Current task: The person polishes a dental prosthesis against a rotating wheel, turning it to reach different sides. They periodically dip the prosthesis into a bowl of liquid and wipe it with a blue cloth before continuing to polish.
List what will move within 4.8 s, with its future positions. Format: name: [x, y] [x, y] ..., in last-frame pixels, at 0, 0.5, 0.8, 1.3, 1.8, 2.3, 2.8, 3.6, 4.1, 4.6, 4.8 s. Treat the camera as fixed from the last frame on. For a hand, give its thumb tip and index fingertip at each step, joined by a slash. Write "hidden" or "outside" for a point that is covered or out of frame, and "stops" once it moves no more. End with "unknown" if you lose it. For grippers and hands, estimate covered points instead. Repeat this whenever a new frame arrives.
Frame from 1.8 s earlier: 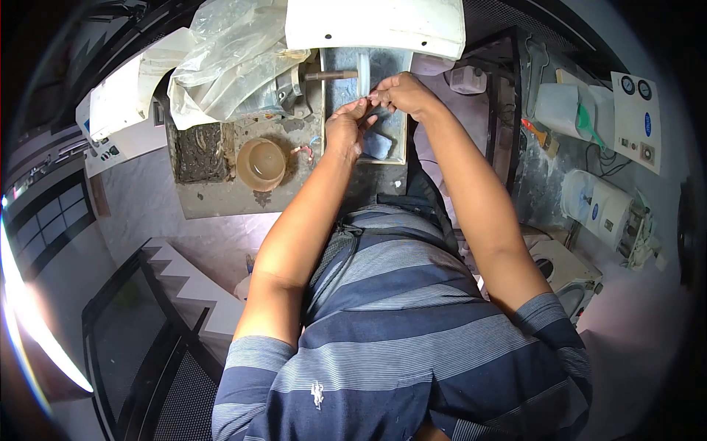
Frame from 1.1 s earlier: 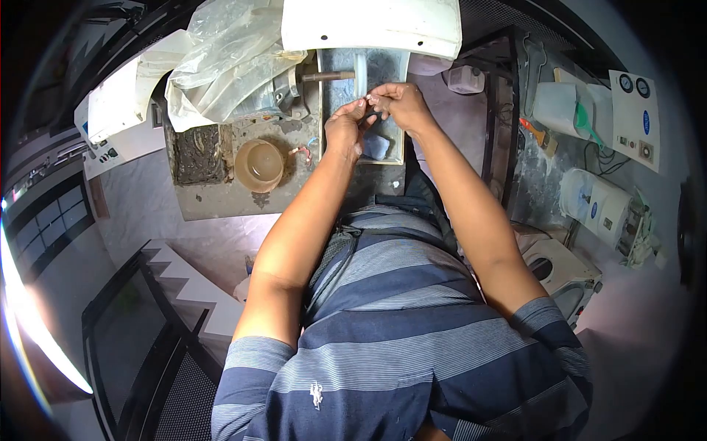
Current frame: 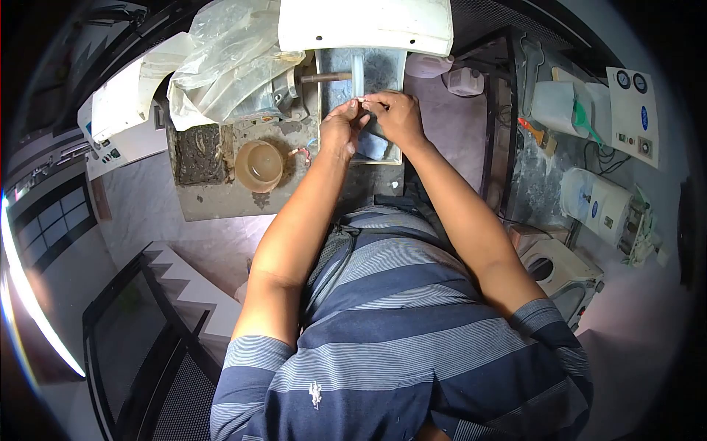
small pink dental prosthesis: [360, 100] [361, 100] [361, 99] [360, 99] [357, 100] [326, 146] [310, 172] [344, 132] [358, 100] stops
left hand: [352, 102]/[359, 100] [352, 100]/[357, 99] [353, 100]/[358, 100] [352, 101]/[357, 99] [350, 100]/[356, 99] [318, 151]/[320, 146] [304, 179]/[307, 169] [338, 134]/[340, 135] [352, 96]/[356, 98] stops
right hand: [368, 102]/[369, 97] [366, 102]/[367, 100] [365, 102]/[367, 99] [366, 102]/[367, 98] [362, 99]/[363, 101] [338, 158]/[336, 148] [324, 184]/[319, 174] [351, 142]/[353, 138] [361, 100]/[362, 102] [355, 101]/[356, 104] [354, 101]/[356, 102]

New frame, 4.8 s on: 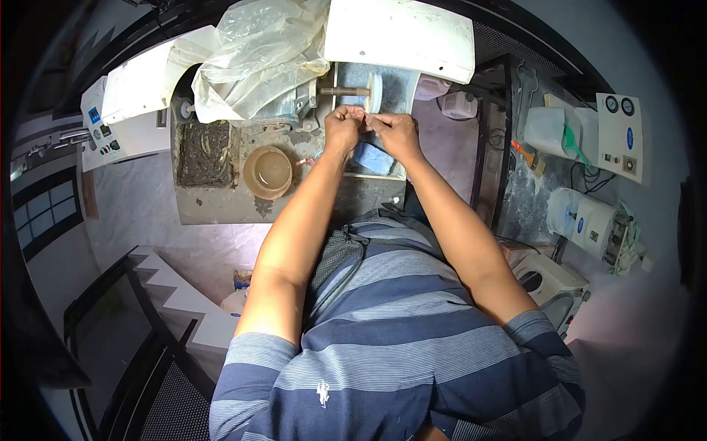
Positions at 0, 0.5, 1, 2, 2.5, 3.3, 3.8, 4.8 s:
small pink dental prosthesis: [367, 116] [363, 116] [364, 130] [370, 117] stops
right hand: [369, 117]/[369, 118] [367, 120]/[367, 121] [370, 131]/[369, 125] [375, 115]/[375, 117] [382, 122]/[380, 116] [378, 118]/[381, 113] stops

